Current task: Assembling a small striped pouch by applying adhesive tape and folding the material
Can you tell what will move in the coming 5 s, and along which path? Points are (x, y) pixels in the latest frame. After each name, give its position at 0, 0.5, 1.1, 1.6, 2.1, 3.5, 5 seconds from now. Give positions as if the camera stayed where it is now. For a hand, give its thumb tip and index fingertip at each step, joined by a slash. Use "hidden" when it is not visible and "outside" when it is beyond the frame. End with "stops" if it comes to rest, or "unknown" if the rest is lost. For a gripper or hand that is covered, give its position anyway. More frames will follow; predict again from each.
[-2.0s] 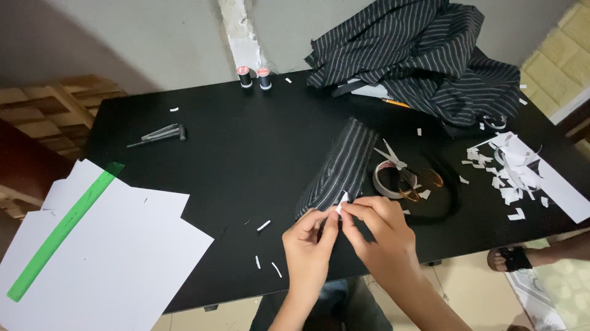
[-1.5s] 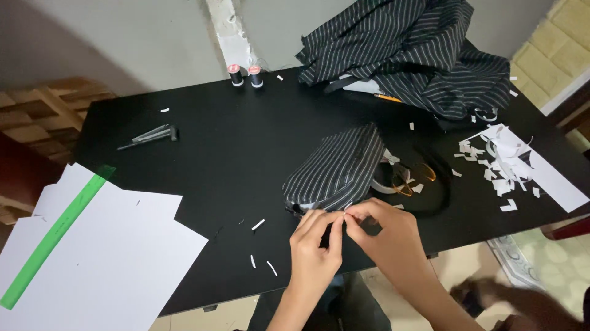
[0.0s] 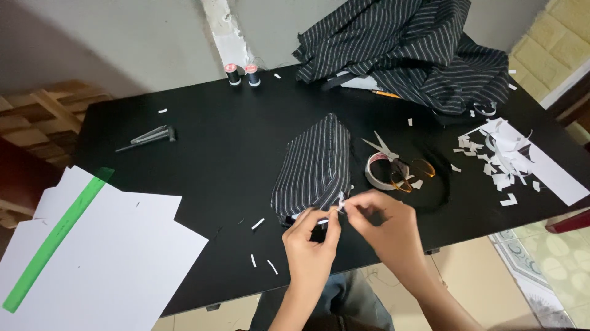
small black pinstriped pouch: (313, 168) (301, 163) (305, 162) (304, 164) (298, 159) (298, 175) (305, 175)
left hand: (333, 211)/(333, 221) (307, 205)/(297, 234) (309, 209)/(299, 237) (316, 208)/(302, 240) (307, 211)/(309, 237) (280, 203)/(284, 213) (302, 212)/(300, 209)
right hand: (350, 208)/(344, 207) (419, 171)/(415, 167) (321, 208)/(326, 216) (332, 218)/(328, 209) (321, 213)/(322, 207) (328, 211)/(314, 215) (321, 214)/(309, 207)

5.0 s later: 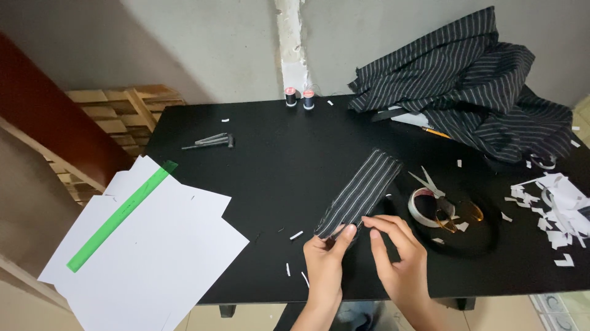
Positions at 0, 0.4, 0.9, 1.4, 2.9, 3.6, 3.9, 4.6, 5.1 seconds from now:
small black pinstriped pouch: (360, 193) (359, 198) (361, 190) (351, 189) (343, 186) (346, 175) (335, 173) (342, 175) (342, 174)
left hand: (352, 228)/(350, 224) (329, 218)/(338, 242) (315, 224)/(338, 227) (317, 216)/(336, 208) (324, 224)/(329, 218) (333, 202)/(333, 207) (341, 204)/(337, 211) (346, 202)/(348, 209) (340, 211)/(344, 210)
right hand: (375, 230)/(363, 222) (379, 227)/(366, 217) (350, 253)/(337, 222) (376, 228)/(366, 207) (402, 215)/(398, 198) (348, 209)/(356, 188) (357, 201)/(359, 199) (362, 197)/(358, 207) (387, 219)/(390, 215)

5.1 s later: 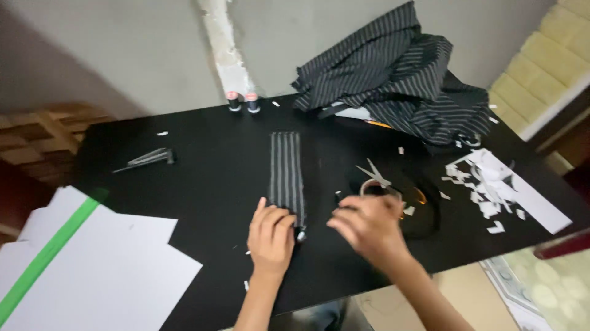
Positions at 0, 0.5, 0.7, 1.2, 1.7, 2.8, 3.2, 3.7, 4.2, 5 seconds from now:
small black pinstriped pouch: (288, 179) (260, 185) (245, 198) (245, 198) (244, 200) (293, 183) (300, 180) (296, 191) (298, 188) (262, 250)
long black zipper: (431, 226) (431, 226) (431, 226) (431, 226) (431, 226) (431, 226) (437, 218) (465, 192) (483, 68) (315, 184)
roll of white adhesive tape: (376, 190) (376, 190) (376, 190) (376, 190) (376, 190) (376, 190) (376, 190) (392, 199) (393, 166) (393, 166)
left hand: (288, 220)/(292, 218) (260, 244)/(245, 230) (246, 239)/(230, 226) (225, 252)/(201, 213) (202, 236)/(194, 214) (306, 231)/(300, 196) (309, 232)/(304, 196) (281, 214)/(307, 175) (296, 211)/(313, 166) (300, 168)/(308, 159)
right hand: (336, 220)/(338, 215) (485, 194)/(481, 196) (482, 193)/(479, 196) (475, 194)/(466, 201) (438, 199)/(433, 202) (452, 196)/(447, 197) (436, 202)/(449, 204) (498, 165)/(495, 161) (486, 43)/(494, 13) (315, 186)/(322, 136)

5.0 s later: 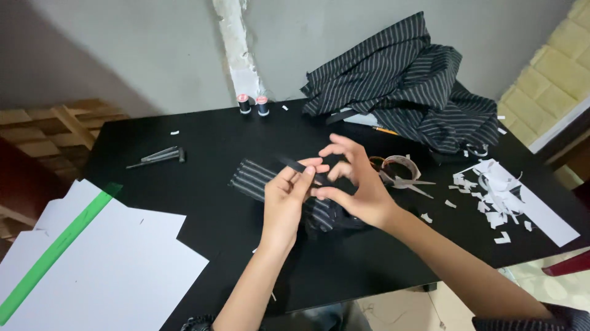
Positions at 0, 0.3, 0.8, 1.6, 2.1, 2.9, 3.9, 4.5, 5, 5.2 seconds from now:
small black pinstriped pouch: (277, 191) (277, 191) (277, 191) (277, 191) (265, 220) (305, 218) (321, 216) (330, 222) (326, 219) (325, 220)
long black zipper: (323, 184) (330, 205) (329, 186) (445, 216) (426, 194) (363, 263) (385, 268) (392, 267) stops
left hand: (309, 167)/(318, 159) (286, 180)/(292, 186) (237, 190)/(239, 209) (345, 330)/(355, 286) (278, 269)/(287, 233) (326, 253)/(308, 201) (346, 253)/(339, 208) (361, 259)/(330, 215) (344, 251)/(336, 215) (359, 255)/(339, 209)
right hand: (323, 186)/(331, 138) (332, 221)/(325, 212) (385, 187)/(381, 181) (490, 134)/(484, 122) (441, 184)/(439, 181) (314, 225)/(347, 215) (353, 239)/(367, 238) (360, 230)/(359, 241) (360, 235)/(348, 231) (361, 232)/(342, 215)

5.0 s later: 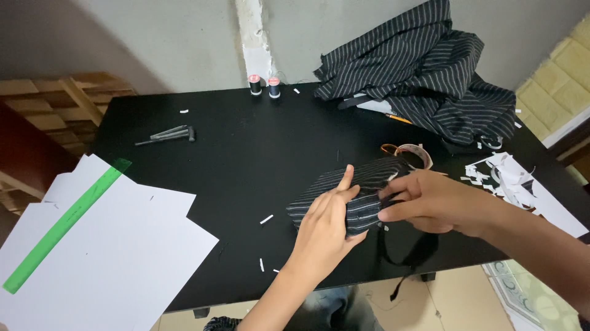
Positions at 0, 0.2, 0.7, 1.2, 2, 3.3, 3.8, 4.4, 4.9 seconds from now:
small black pinstriped pouch: (350, 197) (351, 197) (353, 190) (350, 184) (324, 205) stops
long black zipper: (419, 250) (419, 249) (418, 249) (402, 232) (384, 221) (362, 221) (370, 217) (359, 193) (362, 198)
left hand: (361, 232)/(357, 195) (381, 234)/(362, 188) (379, 230)/(368, 191) (373, 222)/(370, 184) (327, 202)/(327, 207) (325, 203)/(324, 204) (330, 203)/(329, 203) (333, 204)/(332, 198) (329, 204)/(325, 199)
right hand: (381, 216)/(367, 212) (382, 213)/(361, 196) (381, 211)/(369, 211) (368, 210)/(360, 185) (343, 209)/(318, 146) (330, 195)/(319, 157) (340, 198)/(335, 184) (338, 181)/(329, 175) (344, 203)/(335, 183)

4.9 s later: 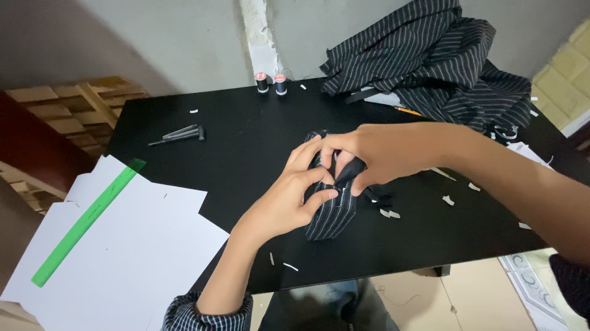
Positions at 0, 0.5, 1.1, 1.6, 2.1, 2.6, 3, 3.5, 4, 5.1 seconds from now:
small black pinstriped pouch: (331, 195) (334, 196) (336, 197) (319, 201) (310, 192) (297, 193) (294, 184) (292, 196) (280, 179) (292, 141)
long black zipper: (369, 191) (374, 194) (376, 195) (347, 152) (360, 100) (393, 89) (468, 60) (359, 148) stops
left hand: (336, 197)/(331, 193) (336, 196)/(333, 194) (345, 200)/(334, 196) (299, 209)/(296, 197) (291, 190)/(286, 185) (323, 181)/(317, 177) (332, 178)/(327, 184) (309, 250)/(304, 188) (288, 219)/(289, 177) (282, 176)/(288, 183)
right hand: (350, 195)/(341, 176) (348, 192)/(316, 158) (347, 191)/(312, 158) (327, 174)/(313, 159) (365, 92)/(357, 80) (429, 53)/(422, 49) (532, 32)/(526, 32) (401, 114)/(393, 99) (320, 191)/(326, 200) (370, 165)/(364, 162)

